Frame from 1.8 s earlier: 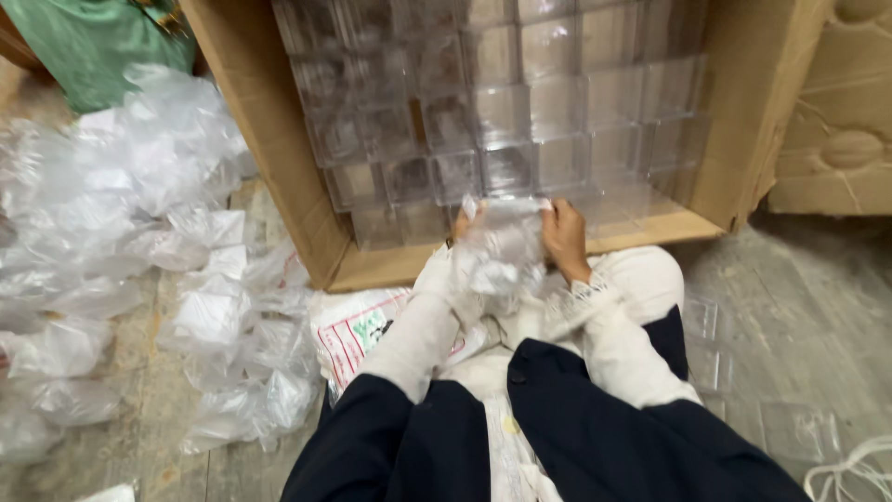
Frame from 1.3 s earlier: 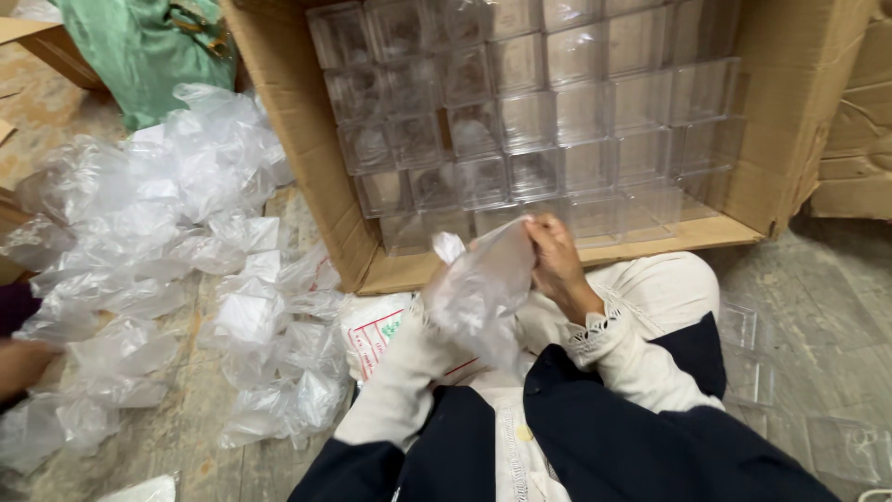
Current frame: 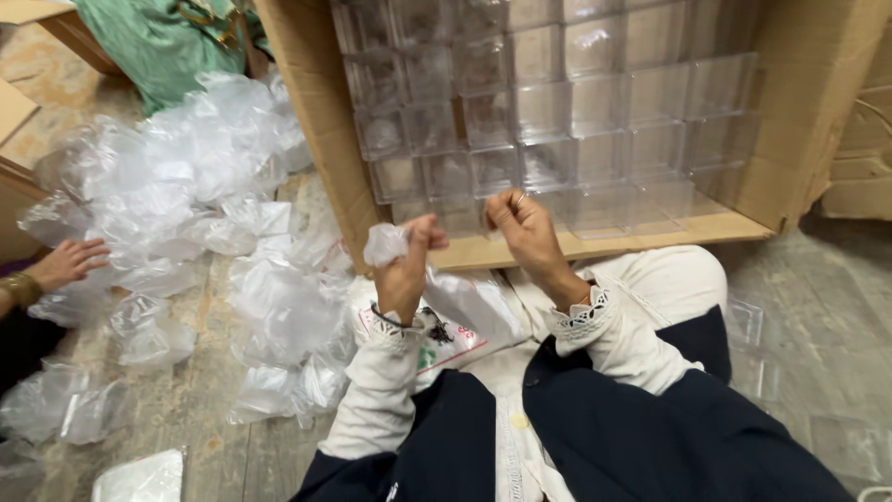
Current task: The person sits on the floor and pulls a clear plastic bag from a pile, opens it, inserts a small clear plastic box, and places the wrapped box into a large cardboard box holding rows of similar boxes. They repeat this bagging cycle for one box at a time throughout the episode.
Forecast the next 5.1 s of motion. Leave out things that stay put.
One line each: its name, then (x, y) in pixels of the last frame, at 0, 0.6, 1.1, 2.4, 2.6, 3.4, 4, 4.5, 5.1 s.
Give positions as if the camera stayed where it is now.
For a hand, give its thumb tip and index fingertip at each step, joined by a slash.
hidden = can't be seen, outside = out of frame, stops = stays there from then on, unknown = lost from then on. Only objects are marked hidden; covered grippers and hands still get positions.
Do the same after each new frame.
clear plastic bag: (439, 279) (465, 281) (477, 294) (504, 294) (509, 324) (563, 239) (356, 292) (278, 292) hidden
left hand: (421, 222)/(431, 214) (446, 226)/(448, 221) (460, 246)/(463, 248) (495, 271)/(494, 284) (481, 285)/(496, 295) (566, 218)/(560, 224) (345, 297)/(339, 269) (287, 282)/(259, 300) (388, 233)/(400, 223)
right hand: (479, 211)/(475, 212) (469, 238)/(468, 231) (483, 241)/(480, 247) (525, 251)/(520, 263) (550, 267)/(542, 272) (611, 201)/(603, 207) (587, 206)/(623, 172) (531, 224)/(562, 181) (464, 225)/(467, 213)

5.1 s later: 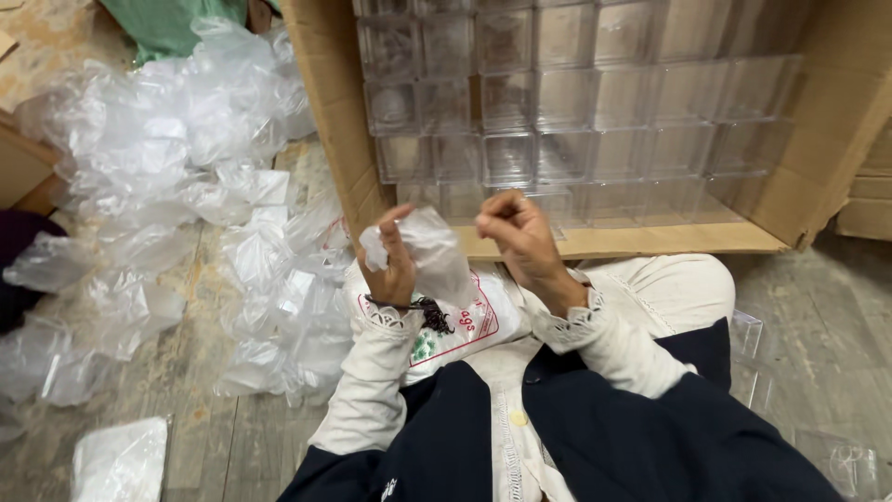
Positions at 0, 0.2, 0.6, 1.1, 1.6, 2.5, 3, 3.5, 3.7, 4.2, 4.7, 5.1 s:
clear plastic bag: (429, 254) (469, 272) (477, 285) (486, 291) (477, 300) (469, 333) (294, 318) hidden hidden hidden hidden hidden
clear plastic bag: hidden hidden hidden hidden hidden hidden hidden (426, 260) (460, 265) (485, 289) (496, 293) (500, 294)
left hand: (394, 219)/(407, 208) (443, 222)/(442, 218) (460, 230)/(459, 239) (479, 241)/(472, 242) (444, 249)/(463, 252) (416, 333)/(434, 355) (285, 298)/(255, 322) (400, 211)/(409, 201) (442, 205)/(441, 194) (473, 228)/(475, 236) (487, 239)/(486, 238) (495, 244)/(488, 258)
right hand: (474, 217)/(479, 205) (469, 238)/(464, 220) (486, 245)/(483, 226) (499, 238)/(493, 245) (539, 265)/(537, 257) (454, 263)/(450, 258) (494, 180)/(502, 123) (511, 205)/(520, 177) (472, 228)/(470, 208) (502, 230)/(496, 231) (518, 243)/(509, 235) (519, 242)/(516, 247)

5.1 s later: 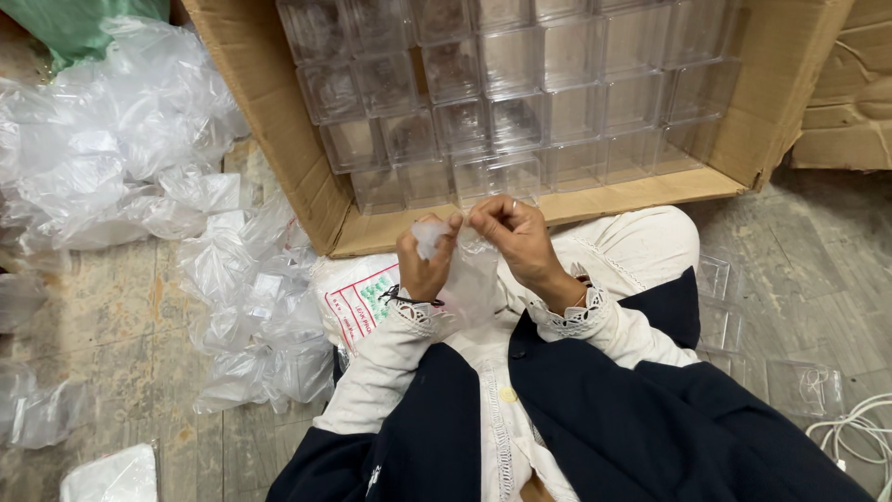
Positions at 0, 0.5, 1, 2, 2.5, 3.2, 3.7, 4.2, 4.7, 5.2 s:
clear plastic bag: (468, 273) (482, 243) (474, 239) (260, 278) hidden hidden hidden hidden hidden hidden
clear plastic bag: hidden hidden hidden hidden (428, 224) (464, 284) (487, 247) (463, 243) (242, 293) hidden
left hand: (457, 224)/(452, 238) (467, 186)/(471, 180) (445, 195)/(454, 203) (227, 250)/(232, 238) (412, 187)/(398, 154) (458, 237)/(457, 242) (458, 176)/(465, 192) (444, 196)/(459, 205) (227, 303)/(254, 302) (189, 264)/(167, 260)
right hand: (479, 218)/(478, 224) (539, 178)/(542, 175) (515, 179)/(508, 177) (483, 152)/(498, 109) (445, 186)/(436, 175) (479, 231)/(474, 232) (531, 177)/(532, 176) (507, 189)/(509, 189) (502, 89)/(534, 31) (517, 116)/(538, 60)

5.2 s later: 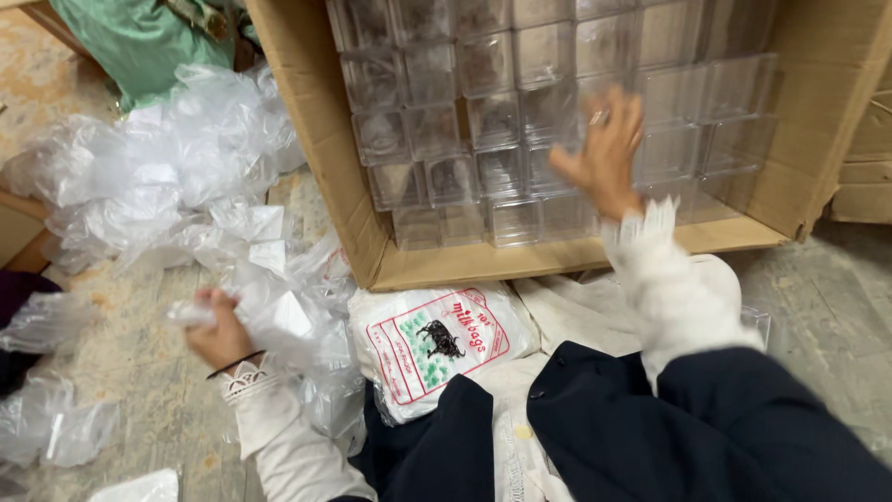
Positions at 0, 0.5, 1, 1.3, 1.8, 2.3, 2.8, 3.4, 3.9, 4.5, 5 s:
clear plastic bag: (230, 304) (446, 251) (472, 273) (481, 295) (497, 297) (507, 337) (530, 244) (485, 326) (272, 330) hidden hidden
clear plastic bag: hidden hidden hidden hidden hidden hidden hidden hidden hidden (429, 258) (465, 263)
left hand: (233, 292)/(213, 287) (420, 220)/(443, 194) (469, 241)/(469, 246) (476, 253)/(475, 259) (481, 261)/(488, 268) (484, 289)/(491, 309) (512, 245)/(507, 239) (493, 349)/(492, 312) (233, 318)/(256, 361) (375, 232)/(405, 209) (430, 229)/(451, 227)
right hand: (553, 162)/(576, 112) (475, 229)/(472, 213) (495, 233)/(494, 246) (494, 262)/(490, 261) (502, 262)/(504, 273) (546, 268)/(543, 287) (565, 195)/(568, 208) (489, 253)/(487, 250) (536, 190)/(544, 129) (491, 229)/(494, 198) (482, 265)/(483, 242)

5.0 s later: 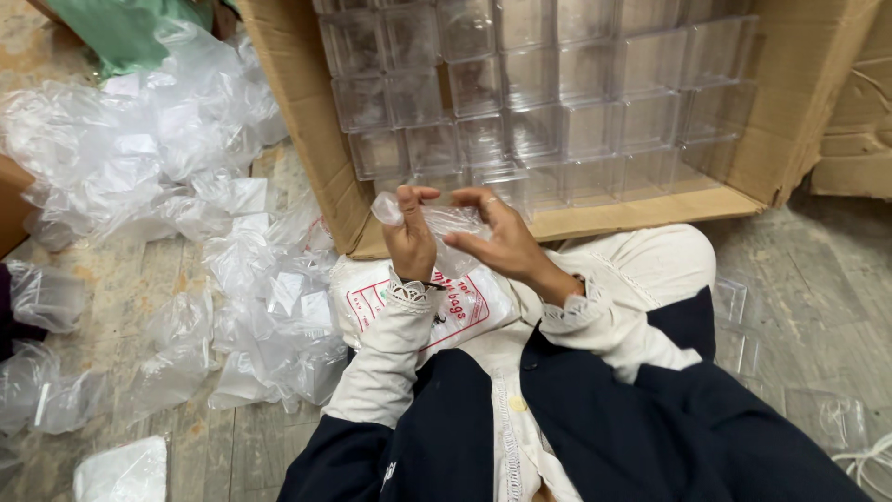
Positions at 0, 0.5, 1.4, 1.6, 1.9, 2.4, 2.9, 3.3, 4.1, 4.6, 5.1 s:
clear plastic bag: (443, 229) (455, 249) (494, 288) (494, 216) (477, 247) (279, 277) (251, 276) hidden hidden hidden hidden
clear plastic bag: hidden hidden hidden hidden hidden hidden hidden (374, 242) (454, 263) (473, 272) (503, 256)
left hand: (408, 195)/(430, 194) (458, 221)/(450, 209) (461, 237)/(470, 240) (482, 160)/(478, 164) (451, 209)/(464, 221) (277, 279)/(288, 288) (264, 267)/(225, 285) (392, 198)/(415, 190) (444, 215)/(444, 225) (460, 227)/(467, 245) (471, 204)/(476, 205)
right hand: (460, 231)/(461, 208) (478, 219)/(475, 218) (539, 222)/(537, 217) (520, 164)/(527, 185) (518, 187)/(518, 194) (575, 98)/(613, 70) (577, 135)/(616, 82) (494, 191)/(513, 161) (473, 215)/(471, 222) (480, 218)/(480, 236) (549, 194)/(547, 188)

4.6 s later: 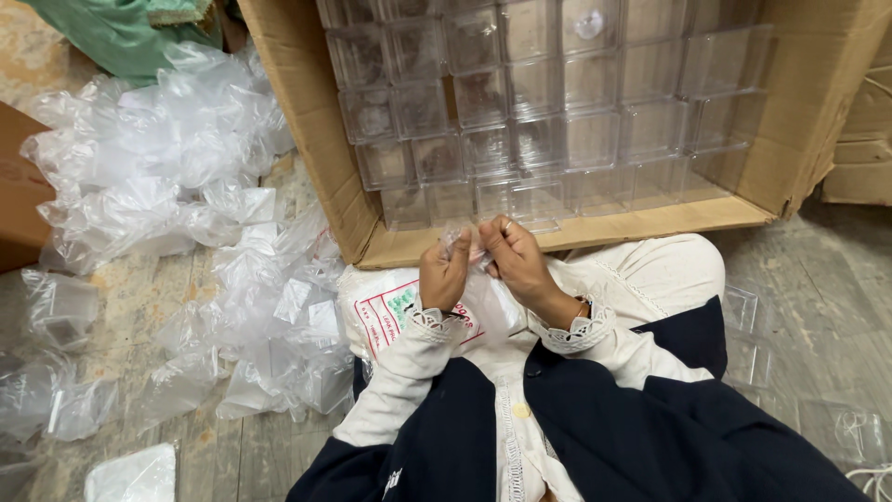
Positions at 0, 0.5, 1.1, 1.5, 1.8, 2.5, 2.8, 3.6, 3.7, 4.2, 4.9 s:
clear plastic bag: (482, 286) (511, 268) (522, 224) (477, 280) (242, 296) (255, 327) stops
white milk bags packet with cow print: (411, 315) (411, 315) (411, 315) (411, 315) (411, 315) (415, 311) (427, 318) (393, 301) (392, 315) (394, 322) (411, 318)
left hand: (467, 237)/(474, 255) (478, 214)/(483, 215) (491, 179)/(502, 191) (446, 302)/(457, 288) (212, 284)/(239, 315) (408, 322)/(355, 309) (385, 311)/(361, 315) outside outside outside (445, 297)/(418, 264)
right hand: (488, 228)/(488, 246) (557, 203)/(554, 197) (542, 186)/(539, 197) (458, 215)/(451, 227) (444, 258)/(460, 266) (418, 341)/(401, 298) (487, 298)/(501, 281) (465, 305)/(472, 298) (467, 305)/(473, 299) (467, 303)/(472, 298) (472, 285)/(475, 283)

